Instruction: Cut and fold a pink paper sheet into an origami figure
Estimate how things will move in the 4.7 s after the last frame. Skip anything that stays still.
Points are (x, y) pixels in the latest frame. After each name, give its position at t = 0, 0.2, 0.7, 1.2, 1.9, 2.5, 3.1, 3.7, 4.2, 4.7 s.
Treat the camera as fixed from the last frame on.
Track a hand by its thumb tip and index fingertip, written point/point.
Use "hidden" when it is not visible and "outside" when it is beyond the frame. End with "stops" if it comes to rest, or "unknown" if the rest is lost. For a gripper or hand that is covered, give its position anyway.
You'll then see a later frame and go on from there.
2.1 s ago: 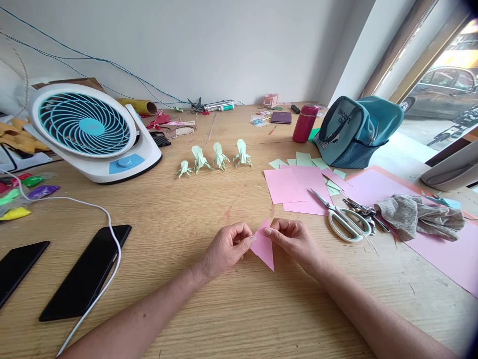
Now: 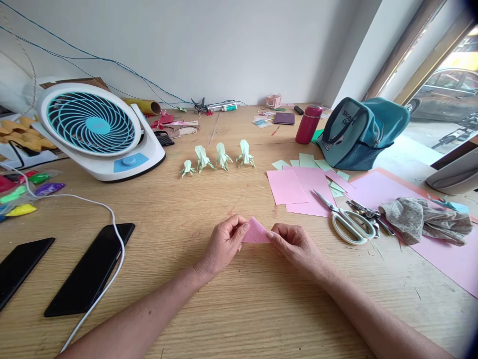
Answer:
folded pink paper triangle: (255, 233) (253, 231) (250, 225) (262, 248) (261, 243) (259, 245) (257, 271) (273, 280) (275, 275) (275, 275)
left hand: (251, 224)/(248, 235) (249, 221)/(245, 233) (243, 216)/(239, 228) (259, 234)/(260, 241) (249, 233)/(252, 233) (258, 238)/(253, 238) (254, 250)/(261, 256) (271, 285)/(270, 276) (282, 291)/(274, 276) (287, 286)/(284, 279)
right hand: (264, 233)/(278, 249) (264, 235)/(279, 249) (269, 227)/(280, 245) (263, 234)/(262, 236) (267, 237)/(261, 229) (264, 249)/(262, 246) (265, 265)/(266, 271) (277, 265)/(277, 274) (284, 261)/(286, 270) (280, 272)/(289, 274)

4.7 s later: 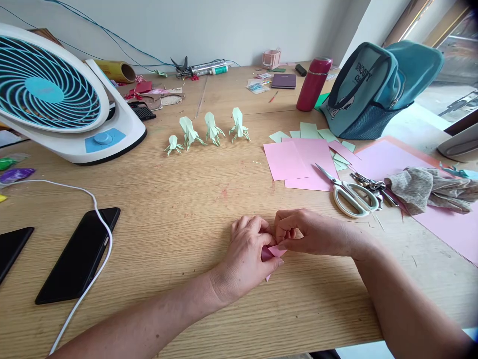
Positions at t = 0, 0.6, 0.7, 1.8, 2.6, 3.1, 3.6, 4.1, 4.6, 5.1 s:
folded pink paper triangle: (272, 252) (277, 261) (278, 262) (274, 255) (272, 255) (272, 254) (272, 254) (273, 255) (273, 258) (267, 260)
left hand: (283, 261)/(281, 255) (276, 252)/(274, 254) (277, 252)/(274, 255) (256, 243)/(254, 247) (253, 243)/(247, 247) (248, 237)/(245, 245) (248, 239)/(245, 245) (259, 242)/(256, 244) (260, 250)/(255, 247) (256, 245)/(256, 249)
right hand: (276, 249)/(286, 251) (283, 254)/(284, 255) (279, 257)/(284, 256) (277, 246)/(287, 253) (276, 245)/(285, 251) (277, 243)/(285, 251) (277, 242)/(281, 244) (279, 240)/(280, 244) (278, 240)/(279, 245) (272, 243)/(272, 249)

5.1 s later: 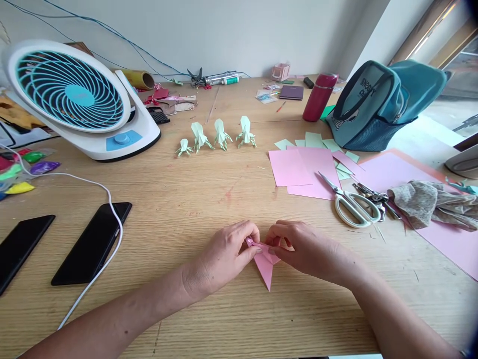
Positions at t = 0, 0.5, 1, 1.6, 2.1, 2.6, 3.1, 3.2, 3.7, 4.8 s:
folded pink paper triangle: (265, 261) (256, 246) (254, 244) (255, 246) (253, 244) (255, 236) (255, 236) stops
left hand: (256, 246)/(256, 249) (258, 232)/(257, 229) (253, 225)/(253, 228) (261, 233)/(254, 232) (257, 227)/(256, 233) (251, 219)/(262, 225) (252, 221)/(262, 223) (253, 221)/(262, 224) (250, 218)/(260, 225) (251, 221)/(254, 230)
right hand: (272, 246)/(271, 252) (267, 244)/(272, 253) (265, 241)/(270, 252) (260, 235)/(264, 246) (258, 233)/(261, 244) (261, 227)/(259, 232) (264, 227)/(256, 231) (263, 227)/(256, 231) (259, 225)/(260, 230) (259, 233)/(261, 239)

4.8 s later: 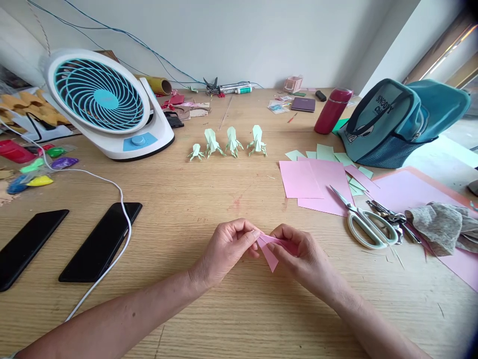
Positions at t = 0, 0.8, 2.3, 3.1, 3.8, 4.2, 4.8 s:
folded pink paper triangle: (269, 248) (270, 245) (267, 241) (263, 237) (258, 239) stops
left hand: (262, 232)/(265, 243) (259, 236)/(258, 243) (268, 241)/(260, 249) (266, 239)/(258, 246) (268, 239)/(263, 243) (270, 244)/(263, 247) (269, 244)/(257, 250)
right hand: (269, 246)/(271, 252) (276, 244)/(276, 252) (266, 239)/(276, 253) (266, 239)/(270, 246) (262, 244)/(266, 249) (259, 247)/(266, 254) (260, 248)/(268, 260)

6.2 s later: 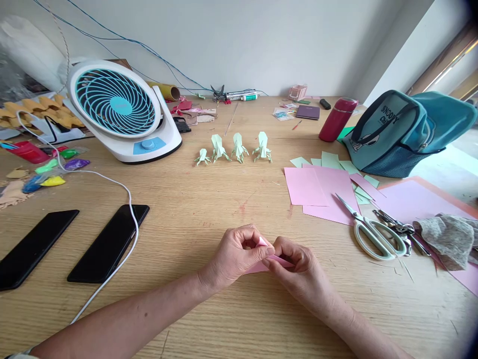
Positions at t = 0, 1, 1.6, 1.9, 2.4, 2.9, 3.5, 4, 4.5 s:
folded pink paper triangle: (262, 260) (261, 263) (259, 265) (267, 248) (279, 244) (283, 247) (280, 248) (275, 251) (275, 251)
left hand: (279, 251)/(263, 255) (278, 250)/(263, 252) (268, 233)/(251, 243) (272, 233)/(265, 240) (274, 250)/(262, 257) (273, 252)/(264, 263) (273, 252)/(259, 261) (271, 247)/(266, 256) (269, 242)/(266, 247)
right hand: (264, 259)/(277, 270) (265, 261)/(276, 273) (262, 267)/(274, 277) (269, 251)/(279, 264) (266, 255)/(270, 250) (266, 254)/(276, 259) (277, 243)/(281, 256) (272, 247)/(276, 251) (276, 241)/(280, 249)

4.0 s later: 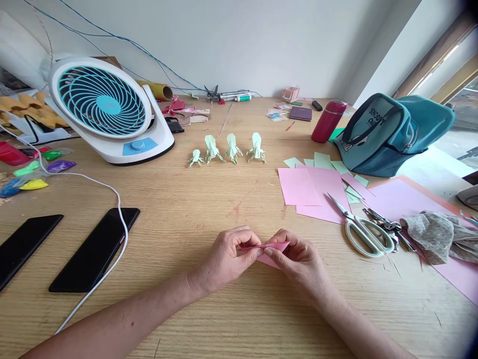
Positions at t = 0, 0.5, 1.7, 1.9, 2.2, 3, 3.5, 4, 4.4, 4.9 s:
folded pink paper triangle: (269, 252) (269, 252) (257, 266) (256, 261) (255, 262) (252, 259) (252, 257) (253, 257) (254, 256) (254, 253)
left hand: (264, 248)/(260, 258) (262, 244)/(260, 248) (264, 237)/(259, 251) (255, 223)/(258, 247) (263, 237)/(253, 254) (257, 230)/(241, 248) (266, 246)/(259, 253) (265, 243)/(255, 251) (265, 240)/(254, 252) (265, 239)/(253, 251)
right hand: (265, 249)/(269, 253) (269, 242)/(273, 250) (256, 257)/(265, 272) (258, 259)/(269, 275) (257, 256)/(268, 273) (257, 259)/(271, 276) (257, 257)/(272, 275) (256, 263)/(273, 274) stops

